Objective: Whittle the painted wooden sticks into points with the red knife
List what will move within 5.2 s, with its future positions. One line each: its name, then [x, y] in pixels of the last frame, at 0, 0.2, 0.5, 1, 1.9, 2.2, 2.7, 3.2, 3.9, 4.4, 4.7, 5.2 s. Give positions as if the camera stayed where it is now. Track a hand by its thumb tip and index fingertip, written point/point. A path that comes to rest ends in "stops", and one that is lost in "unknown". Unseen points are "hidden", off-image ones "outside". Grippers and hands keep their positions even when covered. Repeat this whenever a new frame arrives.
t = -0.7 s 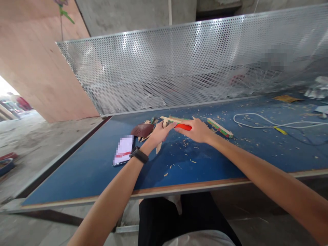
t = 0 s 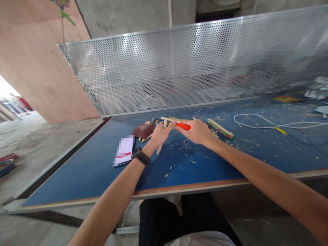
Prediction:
right hand: [176, 128]/[177, 122] [177, 126]/[178, 123] [176, 128]/[177, 123] [175, 131]/[176, 131] [176, 128]/[177, 122] [175, 130]/[177, 129] [176, 130]/[177, 126] [176, 126]/[177, 122] [176, 128]/[175, 123] [175, 128]/[174, 121] [176, 127]/[177, 122] [176, 125]/[179, 123]

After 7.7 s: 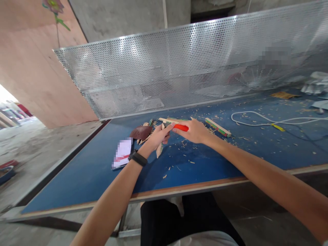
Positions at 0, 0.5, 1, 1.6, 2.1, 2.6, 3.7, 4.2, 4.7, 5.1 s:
left hand: [177, 122]/[168, 131] [173, 119]/[169, 132] [175, 123]/[167, 128] [170, 119]/[164, 128] [174, 122]/[167, 128] [174, 122]/[166, 130] [174, 122]/[168, 129] [172, 120]/[166, 128] [175, 123]/[168, 125] [176, 124]/[168, 130]

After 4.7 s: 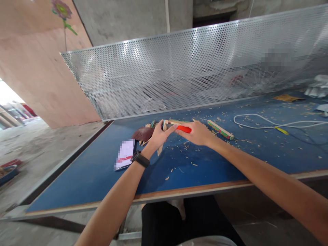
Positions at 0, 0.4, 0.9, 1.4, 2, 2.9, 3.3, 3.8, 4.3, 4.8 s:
red utility knife: [183, 129] [184, 130] [184, 128] [184, 127] [184, 129] [184, 128] [180, 129] [189, 120] stops
pointed wooden stick: [162, 138] [162, 140] [164, 140] [163, 138] [161, 139] [162, 137] [161, 136] [160, 134] [166, 125] [166, 125]
left hand: [177, 125]/[170, 126] [179, 126]/[171, 132] [178, 125]/[171, 131] [176, 122]/[169, 129] [178, 125]/[168, 131] [174, 120]/[167, 128] [168, 116]/[165, 127] [164, 116]/[162, 123] [174, 125]/[172, 125] [172, 125]/[169, 123]
right hand: [176, 131]/[175, 126] [175, 132]/[177, 132] [177, 130]/[177, 123] [176, 129]/[178, 125] [176, 132]/[177, 126] [176, 130]/[178, 124] [173, 130]/[176, 126] [181, 120]/[186, 126] [181, 120]/[189, 127] [181, 121]/[189, 128]

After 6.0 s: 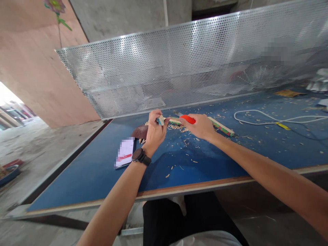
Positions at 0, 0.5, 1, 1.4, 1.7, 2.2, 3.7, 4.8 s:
red utility knife: [188, 119] [187, 121] [185, 124] [184, 125] [184, 126] [183, 125] [184, 123] [184, 127]
pointed wooden stick: [160, 121] [161, 122] [162, 131] [163, 134] stops
left hand: [166, 119]/[160, 118] [169, 119]/[163, 115] [176, 122]/[168, 121] [176, 121]/[169, 125] [176, 122]/[169, 126] [176, 121]/[168, 127] [176, 121]/[165, 129] [176, 122]/[167, 130]
right hand: [179, 119]/[189, 127] [178, 121]/[186, 127] [176, 126]/[180, 128] [177, 128]/[176, 123] [176, 129]/[178, 129] [176, 128]/[178, 123] [177, 125]/[179, 127] [177, 128]/[176, 125]

